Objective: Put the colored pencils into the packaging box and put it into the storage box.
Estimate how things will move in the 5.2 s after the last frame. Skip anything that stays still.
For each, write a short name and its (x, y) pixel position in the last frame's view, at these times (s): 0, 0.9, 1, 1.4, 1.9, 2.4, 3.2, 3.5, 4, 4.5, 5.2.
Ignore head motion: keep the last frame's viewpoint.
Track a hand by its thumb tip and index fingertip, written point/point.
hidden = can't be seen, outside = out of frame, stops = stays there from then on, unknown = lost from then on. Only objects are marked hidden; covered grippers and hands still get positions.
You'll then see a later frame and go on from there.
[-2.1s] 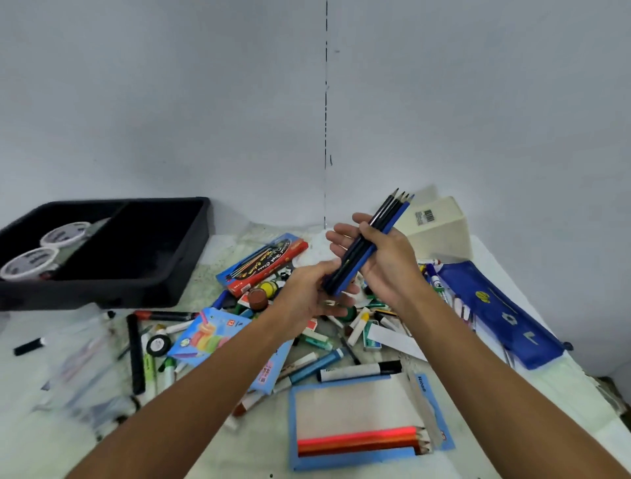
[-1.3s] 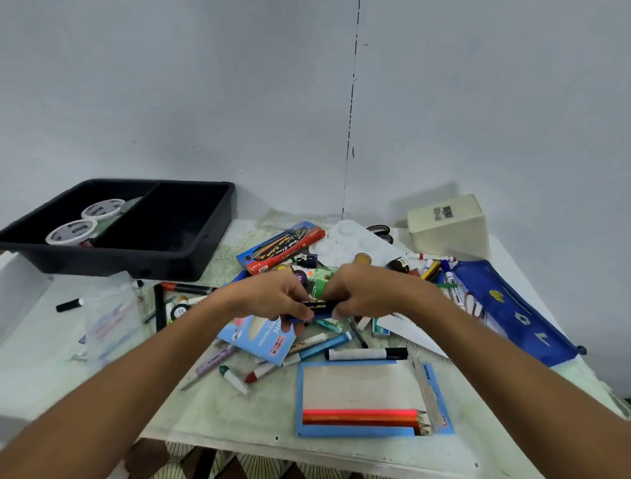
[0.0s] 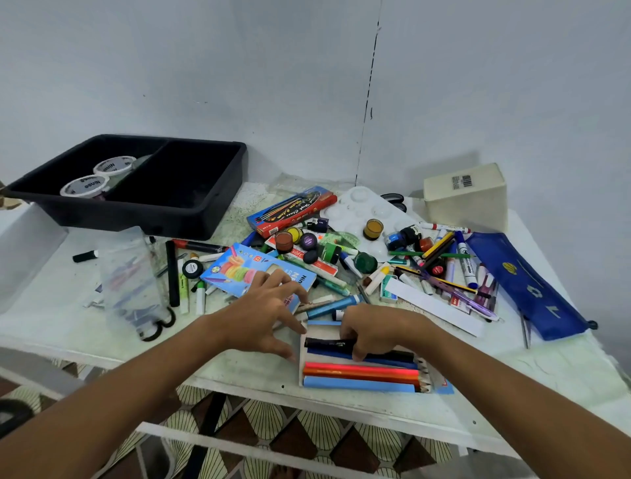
yellow colored pencil: (437, 246) (437, 246) (437, 246) (437, 246) (437, 246) (437, 246) (484, 232) (500, 243) (453, 254) (488, 258) (488, 248)
black colored pencil: hidden hidden hidden hidden hidden hidden hidden (451, 245) (457, 229) (487, 254) (491, 242)
dark brown colored pencil: hidden hidden hidden hidden hidden hidden hidden hidden hidden (451, 241) (485, 240)
left hand: (303, 357)/(310, 331) (315, 354)/(317, 326) (324, 360)/(324, 331) (335, 376)/(330, 344) (371, 286)/(368, 274) (442, 252)/(423, 251) (459, 253)/(446, 244) (443, 262)/(432, 250) (444, 236)/(445, 237) (439, 252)/(431, 250) (444, 235)/(448, 235)
right hand: (352, 355)/(348, 349) (356, 329)/(344, 329) (356, 330)/(345, 334) (356, 340)/(345, 340) (413, 253)/(409, 248) (466, 240)/(460, 243) (498, 203)/(486, 203) (512, 213)/(498, 212) (465, 220)/(453, 225) (499, 230)/(485, 231) (502, 221)/(491, 221)

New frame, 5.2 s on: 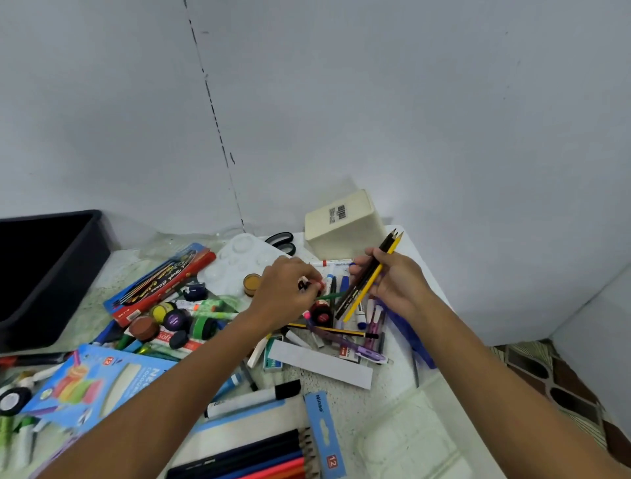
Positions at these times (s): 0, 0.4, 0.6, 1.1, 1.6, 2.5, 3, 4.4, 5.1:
yellow colored pencil: (373, 278) (394, 293) (382, 289) (326, 275) (303, 253) (230, 344) (215, 425) (199, 463) (235, 450)
black colored pencil: (368, 276) (389, 289) (376, 288) (321, 275) (296, 252) (229, 336) (238, 409) hidden hidden
dark brown colored pencil: (362, 276) (384, 288) (371, 286) (316, 274) (292, 252) (228, 332) (238, 404) hidden hidden
green colored pencil: (327, 296) (345, 288) (333, 273) (315, 262) (289, 245) (229, 323) (229, 396) (197, 447) (220, 431)
left hand: (318, 281)/(323, 280) (342, 289)/(338, 290) (350, 257)/(349, 257) (299, 232)/(311, 243) (244, 249)/(284, 261) (214, 351)/(220, 364) (176, 431)/(175, 443) outside/(168, 450) (202, 460)/(199, 455)
right hand: (373, 252)/(363, 254) (390, 266)/(379, 268) (375, 262)/(365, 264) (314, 250)/(306, 248) (285, 231)/(282, 225) (205, 294)/(193, 254) (200, 432)/(209, 427) (218, 436)/(207, 426) (241, 427)/(237, 421)

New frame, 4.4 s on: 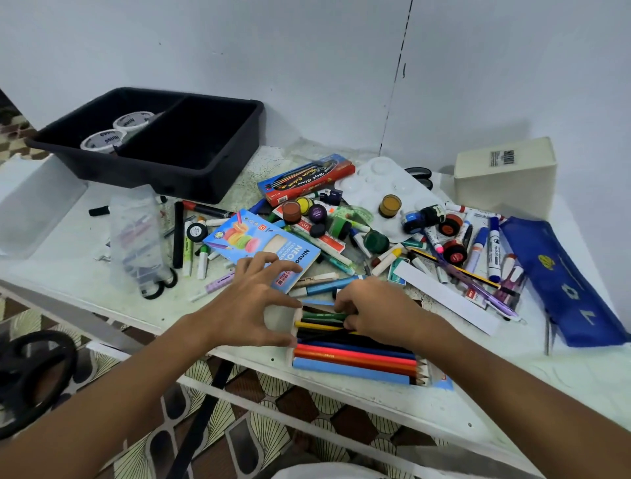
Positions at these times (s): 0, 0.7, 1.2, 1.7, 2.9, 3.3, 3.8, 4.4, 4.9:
blue cardboard pencil tray: (365, 354) (365, 354) (365, 354) (372, 340) (358, 336) (353, 334) (334, 328) (309, 302) (298, 286)
yellow colored pencil: (325, 328) (357, 331) (357, 331) hidden hidden hidden hidden hidden hidden
green colored pencil: (325, 316) (348, 312) (343, 310) hidden hidden hidden hidden hidden hidden
blue Ninso colored pencil box: (262, 247) (262, 247) (262, 247) (261, 250) (215, 305) (219, 316) (224, 312) (206, 296) (202, 287)
left hand: (302, 343)/(305, 308) (329, 327)/(327, 322) (303, 295)/(307, 264) (279, 292)/(307, 237) (250, 354)/(277, 276) (264, 367)/(283, 282) (271, 360)/(282, 281) (257, 339)/(265, 260) (249, 324)/(256, 248)
right hand: (345, 314)/(334, 304) (365, 316)/(361, 311) (342, 299)/(340, 286) (302, 373)/(284, 314) (293, 364)/(291, 324) (282, 363)/(293, 322) (280, 371)/(303, 293) (282, 356)/(295, 260) (282, 288)/(295, 229)

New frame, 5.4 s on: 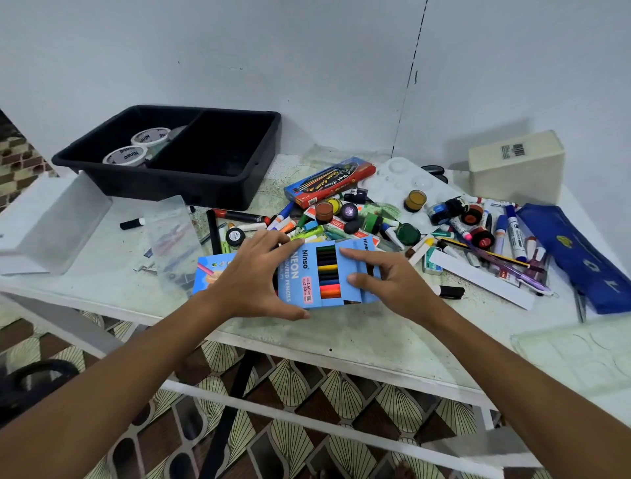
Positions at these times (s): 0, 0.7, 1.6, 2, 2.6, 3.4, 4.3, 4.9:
blue cardboard pencil tray: (343, 273) (346, 258) hidden hidden hidden hidden hidden hidden
blue Ninso colored pencil box: (260, 279) (272, 268) (313, 232) (271, 179) (211, 128) (215, 171) (210, 167) (218, 168)
left hand: (312, 310)/(300, 239) (328, 297)/(309, 224) (317, 243)/(316, 178) (266, 200)/(249, 151) (167, 156)/(170, 122) (153, 168)/(178, 138) (151, 166)/(179, 140) (246, 149)/(260, 126)
right hand: (349, 275)/(340, 247) (340, 267)/(339, 244) (354, 205)/(349, 181) (290, 183)/(296, 132) (217, 146)/(236, 110) (217, 191)/(234, 165) (216, 185)/(221, 174) (277, 141)/(281, 134)

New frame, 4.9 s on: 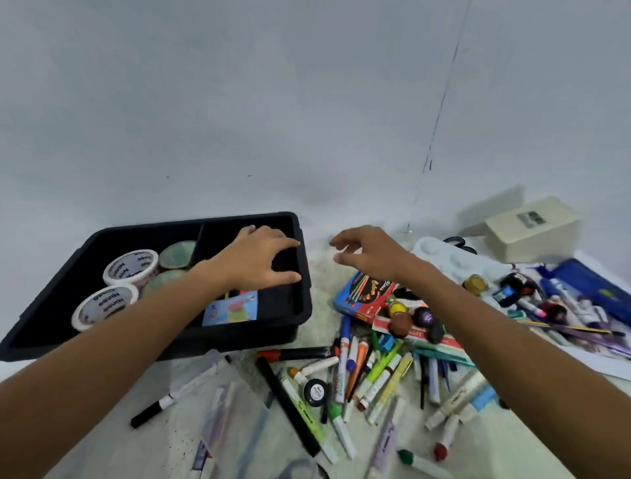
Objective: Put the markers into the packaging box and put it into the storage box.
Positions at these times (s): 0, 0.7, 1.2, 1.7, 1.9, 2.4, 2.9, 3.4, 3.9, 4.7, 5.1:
clear plastic crayon tray: (365, 246) (365, 246) (388, 235) (434, 321) (457, 375) (485, 440) (458, 437) stops
yellow crayon in white wrapper: hidden (515, 344) (515, 344) (515, 344) (515, 344) (515, 344) (515, 344) (516, 340) (547, 339) (514, 358) (508, 367)
left hand: (303, 276)/(300, 241) (385, 268)/(368, 229) (369, 263)/(382, 211) (464, 352)/(451, 291) (510, 422)/(486, 347) outside/(526, 423) outside/(521, 410) (576, 416)/(522, 377) (521, 332)/(520, 339) (499, 351)/(491, 341) (491, 362)/(487, 345)
right hand: (334, 257)/(329, 246) (391, 259)/(390, 226) (435, 208)/(425, 218) (495, 359)/(476, 303) (539, 416)/(508, 357) outside/(540, 419) (563, 373)/(537, 354) (509, 334)/(505, 316) (536, 344)/(549, 333) (514, 321)/(493, 313) (519, 328)/(517, 322)

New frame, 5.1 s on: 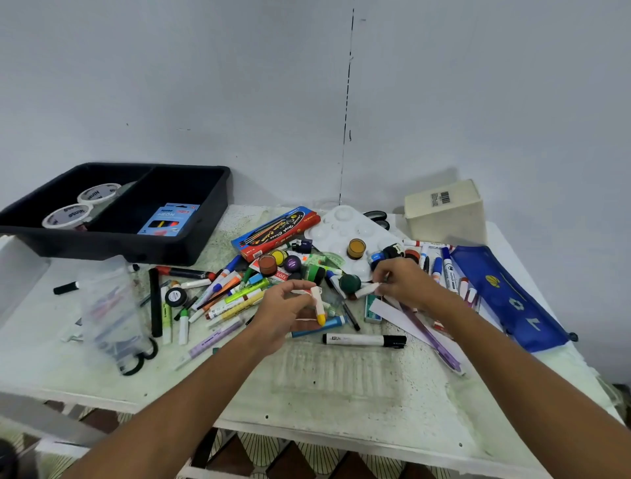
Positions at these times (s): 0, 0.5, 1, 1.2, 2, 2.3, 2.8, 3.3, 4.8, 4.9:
yellow crayon in white wrapper: (318, 306) (282, 342) (282, 370) (279, 374) (274, 379) stops
brown crayon in white wrapper: (365, 291) (308, 340) (291, 369) (290, 373) (288, 376) (287, 378) stops
green crayon in white wrapper: (220, 357) (220, 357) (220, 357) (220, 357) (220, 357) (221, 359) (223, 361) (224, 364) (297, 373) (297, 374)
red crayon in white wrapper: (254, 350) (254, 350) (254, 350) (254, 350) (254, 350) (254, 350) (254, 350) (251, 354) (309, 374) (308, 375)
left hand: (313, 302)/(317, 289) (279, 333)/(286, 322) (283, 354)/(291, 341) (283, 360)/(290, 346) (292, 365)/(286, 347) (281, 393)/(281, 346) (267, 385)/(259, 344) (223, 369)/(228, 345) (307, 368)/(298, 345) (307, 372)/(301, 345)
right hand: (376, 290)/(374, 284) (313, 325)/(314, 320) (297, 346)/(296, 342) (297, 350)/(296, 342) (297, 353)/(291, 352) (284, 358)/(282, 340) (281, 347)/(277, 338) (252, 348)/(249, 341) (306, 357)/(313, 350) (305, 358)/(312, 351)

